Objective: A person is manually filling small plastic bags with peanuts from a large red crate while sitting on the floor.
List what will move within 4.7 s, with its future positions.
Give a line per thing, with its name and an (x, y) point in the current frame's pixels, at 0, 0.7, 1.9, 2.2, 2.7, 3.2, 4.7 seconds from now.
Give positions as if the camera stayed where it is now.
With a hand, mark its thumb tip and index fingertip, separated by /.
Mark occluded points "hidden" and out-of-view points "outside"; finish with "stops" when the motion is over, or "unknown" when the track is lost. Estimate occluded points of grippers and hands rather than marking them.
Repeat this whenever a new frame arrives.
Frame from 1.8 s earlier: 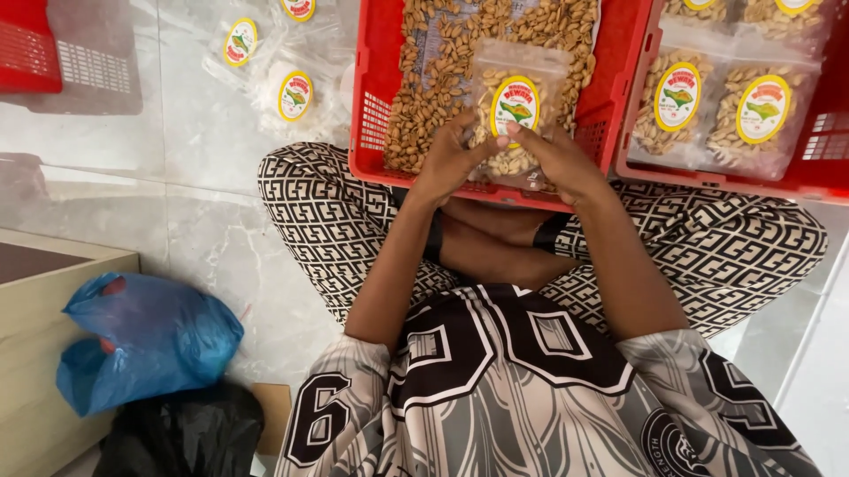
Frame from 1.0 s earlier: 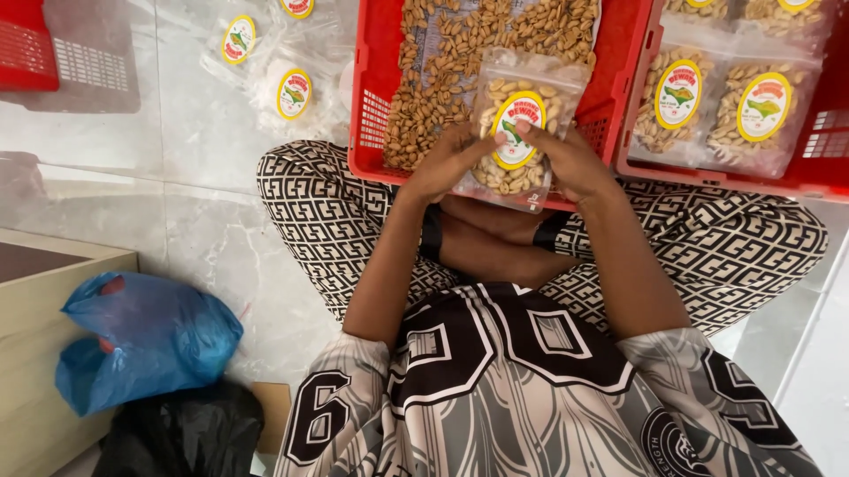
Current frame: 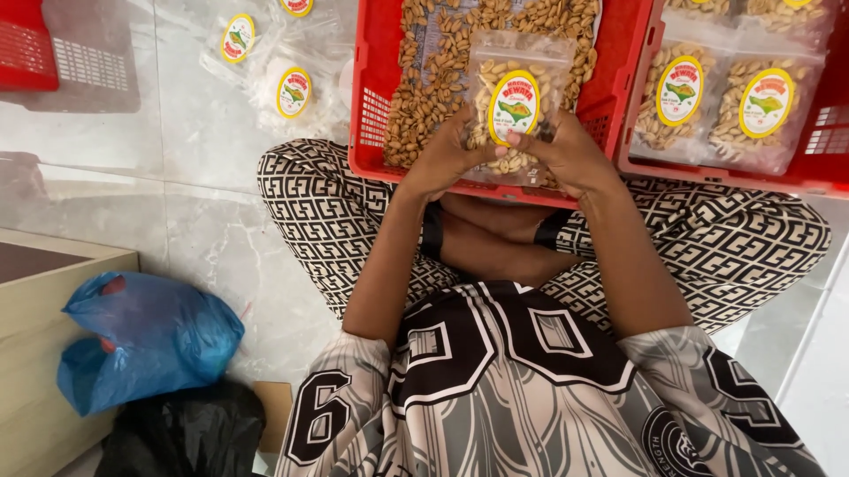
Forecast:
peanut-filled plastic bag with yellow oval label: (515, 109) (508, 101) (491, 90) (481, 102) (518, 139) (523, 143) (511, 118)
left hand: (511, 153)/(503, 112) (498, 106)/(502, 104) (481, 97)/(492, 68) (438, 111)/(473, 79) (522, 132)/(522, 125) (518, 115)/(524, 129) (511, 152)/(505, 104)
right hand: (508, 139)/(505, 116) (521, 113)/(514, 118) (573, 114)/(520, 93) (582, 86)/(551, 80) (520, 129)/(517, 141) (528, 114)/(522, 132) (531, 146)/(524, 101)

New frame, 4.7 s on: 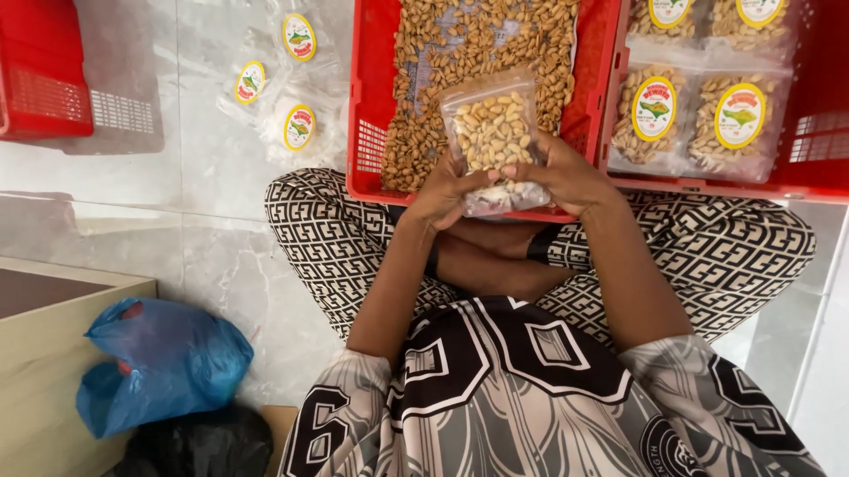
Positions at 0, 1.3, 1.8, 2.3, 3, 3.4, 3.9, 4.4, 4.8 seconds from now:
peanut-filled plastic bag with yellow oval label: (496, 143) (494, 173) (484, 172) (478, 150) (487, 144) (481, 156) (486, 165) stops
left hand: (497, 173)/(489, 131) (498, 153)/(484, 153) (473, 148)/(472, 148) (464, 151)/(460, 141) (472, 148)/(475, 141) (474, 151)/(479, 144) (483, 151)/(488, 149) (486, 151)/(493, 148) (460, 135)/(492, 147)
right hand: (516, 167)/(507, 127) (498, 154)/(490, 172) (496, 153)/(482, 173) (491, 151)/(486, 169) (488, 147)/(492, 172) (485, 144)/(506, 179) (496, 141)/(505, 175) (510, 145)/(510, 172) (509, 141)/(509, 168)

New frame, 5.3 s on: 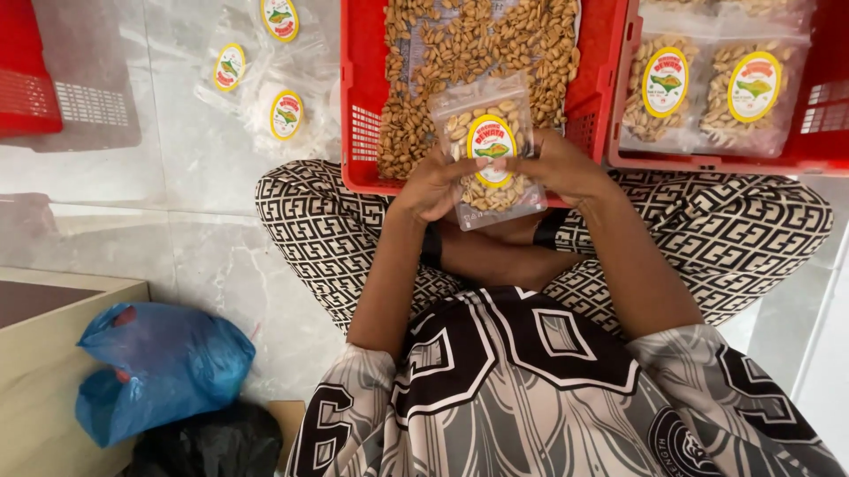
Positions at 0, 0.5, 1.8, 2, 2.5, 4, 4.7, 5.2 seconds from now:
peanut-filled plastic bag with yellow oval label: (490, 151) (489, 137) (491, 126) (499, 127) (499, 128) (639, 13) outside outside
left hand: (480, 157)/(487, 132) (467, 139)/(471, 116) (456, 109)/(488, 118) (487, 148)/(492, 122) (463, 116)/(484, 120) (391, 117)/(404, 95) (397, 118)/(398, 101) (406, 121)/(409, 100)
right hand: (484, 163)/(495, 161) (500, 179)/(491, 138) (497, 183)/(492, 120) (494, 140)/(500, 149) (503, 131)/(499, 145) (661, 45)/(653, 40) (700, 1)/outside (586, 60)/outside

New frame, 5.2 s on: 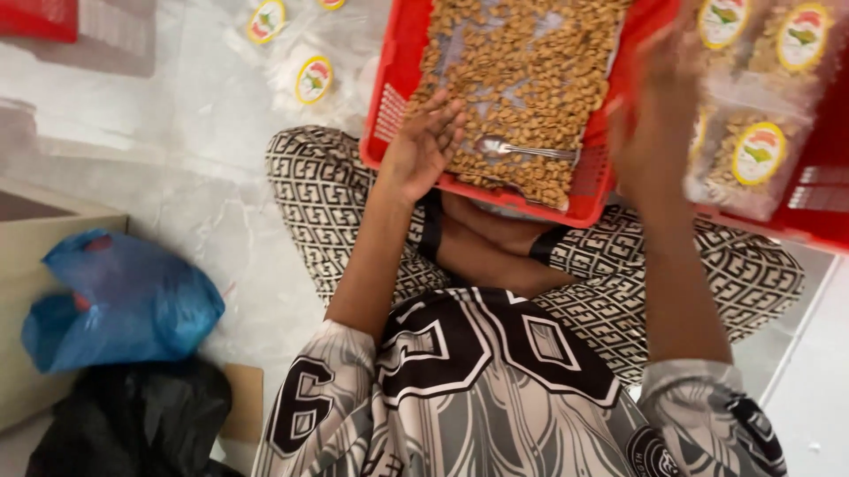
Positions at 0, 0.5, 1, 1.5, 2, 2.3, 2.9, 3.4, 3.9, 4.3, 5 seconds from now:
empty clear zip bag with yellow oval label: (313, 80) (314, 74) (315, 68) (460, 104) (480, 106) (493, 90) (523, 67) (515, 82) (477, 110) (477, 103) (475, 82)
left hand: (440, 113)/(445, 95) (327, 45)/(327, 31) (346, 91)/(288, 33) (486, 134)/(460, 70) (498, 150)/(488, 65) (485, 120)/(464, 56) (480, 117)/(475, 53) (484, 118)/(482, 114) (475, 121)/(467, 122) (467, 121)/(470, 88) (481, 145)/(499, 88)
right hand: (623, 95)/(656, 33) (562, 142)/(562, 121) (564, 144)/(561, 128) (568, 135)/(566, 120) (512, 124)/(514, 118) (522, 123)/(530, 125) (494, 129)/(503, 130) (474, 147)/(497, 141) (492, 131)/(498, 135) (486, 134)/(493, 137) (498, 137)/(493, 130)

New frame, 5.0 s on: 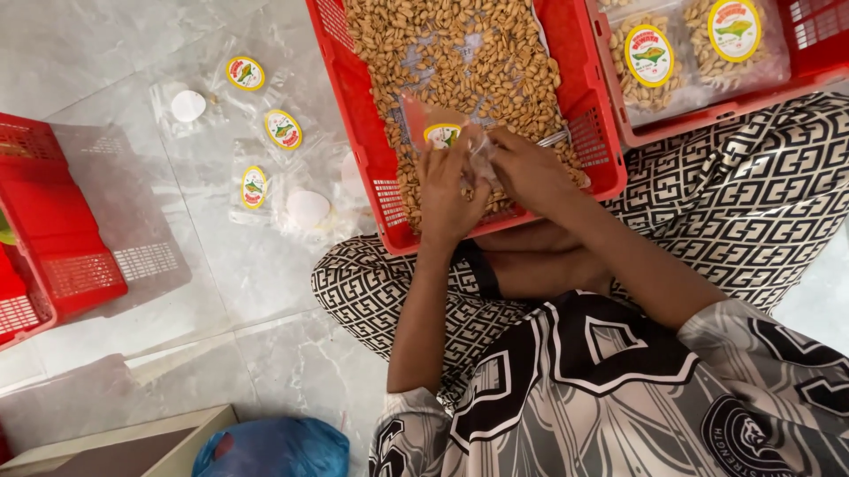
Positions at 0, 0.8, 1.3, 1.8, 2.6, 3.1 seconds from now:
empty clear zip bag with yellow oval label: (444, 136) (467, 146) (458, 151) (429, 157) (395, 165) (367, 179)
metal spoon: (549, 139) (549, 139) (529, 150) (510, 159) (493, 167) hidden
left hand: (480, 179)/(467, 128) (500, 186)/(476, 119) (510, 173)/(471, 123) (475, 165)/(411, 120) (454, 165)/(377, 131) (412, 172)/(342, 144)
right hand: (491, 164)/(483, 161) (489, 176)/(483, 156) (480, 173)/(466, 144) (522, 156)/(516, 147) (523, 177)/(510, 164) (485, 150)/(453, 137)

